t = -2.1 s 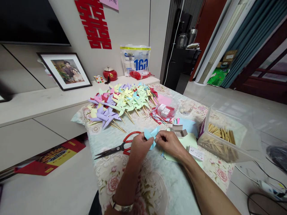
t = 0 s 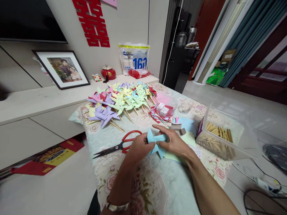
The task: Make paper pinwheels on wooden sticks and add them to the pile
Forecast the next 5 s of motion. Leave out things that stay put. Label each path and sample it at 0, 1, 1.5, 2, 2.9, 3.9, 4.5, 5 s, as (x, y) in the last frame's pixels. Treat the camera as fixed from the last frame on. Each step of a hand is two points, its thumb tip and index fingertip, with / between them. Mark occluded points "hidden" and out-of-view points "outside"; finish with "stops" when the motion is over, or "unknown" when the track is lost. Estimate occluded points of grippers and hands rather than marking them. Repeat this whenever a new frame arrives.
light blue paper pinwheel: (157, 142) (153, 132) (152, 134) (148, 132) (147, 133) (148, 135) stops
left hand: (156, 144)/(156, 141) (157, 133)/(156, 132) (155, 134)/(155, 130) (151, 132)/(149, 130) (151, 135)/(150, 133) (154, 135)/(153, 133) (153, 136)/(152, 134) (153, 137)/(152, 136)
right hand: (160, 143)/(152, 126) (156, 133)/(157, 119) (156, 132)/(156, 123) (157, 134)/(155, 123) (154, 141)/(150, 141) (153, 138)/(156, 140) (156, 139)/(158, 141) (157, 139)/(158, 142)

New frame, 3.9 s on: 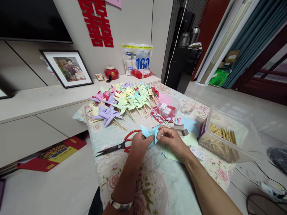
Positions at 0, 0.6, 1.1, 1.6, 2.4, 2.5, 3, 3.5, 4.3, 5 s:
small open gray cardboard box: (180, 129) (180, 129) (180, 129) (180, 129) (181, 129) (181, 130) (176, 130) (176, 130) (177, 135) (176, 135)

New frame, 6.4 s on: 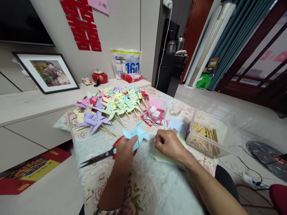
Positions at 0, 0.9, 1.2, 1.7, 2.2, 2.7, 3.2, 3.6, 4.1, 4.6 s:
light blue paper pinwheel: (137, 135) (132, 134) (132, 133) (133, 134) (134, 134) (140, 136) (146, 137) stops
left hand: (139, 135)/(137, 136) (135, 133)/(133, 135) (135, 134)/(133, 135) (136, 134)/(135, 137) (137, 134)/(136, 136) (143, 135)/(140, 134) (150, 138)/(148, 135) stops
right hand: (160, 142)/(159, 144) (141, 152)/(141, 153) (139, 152)/(140, 155) (139, 157)/(140, 158) (140, 156)/(142, 155) (152, 139)/(152, 140) (150, 140)/(150, 142) (150, 139)/(151, 141) stops

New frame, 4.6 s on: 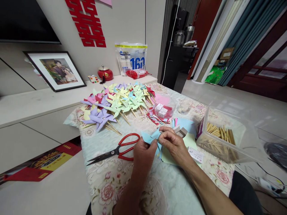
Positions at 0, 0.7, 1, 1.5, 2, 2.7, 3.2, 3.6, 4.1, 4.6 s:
right hand: (159, 139)/(160, 143) (159, 140)/(160, 143) (159, 139)/(160, 142) (158, 139)/(161, 125) (158, 140)/(160, 128) (158, 141)/(159, 132) (159, 141)/(158, 133) (159, 141)/(157, 135) (159, 139)/(158, 132) (162, 136)/(161, 129)

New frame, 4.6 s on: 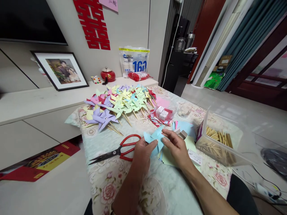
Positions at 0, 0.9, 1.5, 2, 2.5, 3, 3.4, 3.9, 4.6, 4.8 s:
light blue paper pinwheel: (156, 139) (157, 141) (156, 141) (156, 141) (155, 140) (148, 135) (142, 133) (148, 135) (155, 139) (156, 141)
wooden stick: hidden hidden hidden hidden (168, 166) (162, 155) (158, 150) (149, 165) (152, 172) (154, 173)
left hand: (161, 139)/(158, 136) (160, 141)/(158, 137) (159, 140)/(159, 137) (159, 141)/(159, 138) (157, 139)/(158, 134) (151, 135)/(148, 133) (145, 133)/(143, 132) (149, 133)/(149, 131) (156, 141)/(155, 140) (159, 142)/(157, 139)
right hand: (163, 138)/(162, 131) (214, 137)/(217, 139) (216, 138)/(214, 143) (213, 131)/(217, 138) (180, 126)/(181, 132) (161, 149)/(164, 151) (159, 147)/(161, 148) (156, 161)/(156, 156) (156, 142)/(158, 142) (157, 140)/(158, 140)

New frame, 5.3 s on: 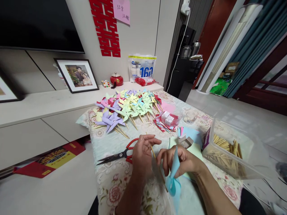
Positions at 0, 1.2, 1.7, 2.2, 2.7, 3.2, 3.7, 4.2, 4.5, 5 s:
light blue paper pinwheel: (173, 178) (168, 182) (175, 151) (177, 153) (179, 155) (177, 159) (177, 158) stops
wooden stick: (159, 169) (153, 161) (163, 142) (171, 144) stops
left hand: (142, 135)/(153, 138) (157, 139)/(154, 134) (165, 144)/(163, 138) (169, 154)/(170, 143) (171, 154)/(175, 145) (171, 155)/(176, 143) (170, 154)/(176, 144) (169, 154)/(176, 143) stops
right hand: (174, 180)/(174, 174) (170, 184)/(167, 176) (175, 152)/(173, 150) (177, 146)/(175, 149) (181, 148)/(177, 151) (182, 153)/(175, 151) (184, 154)/(175, 150) (184, 153)/(175, 150) stops

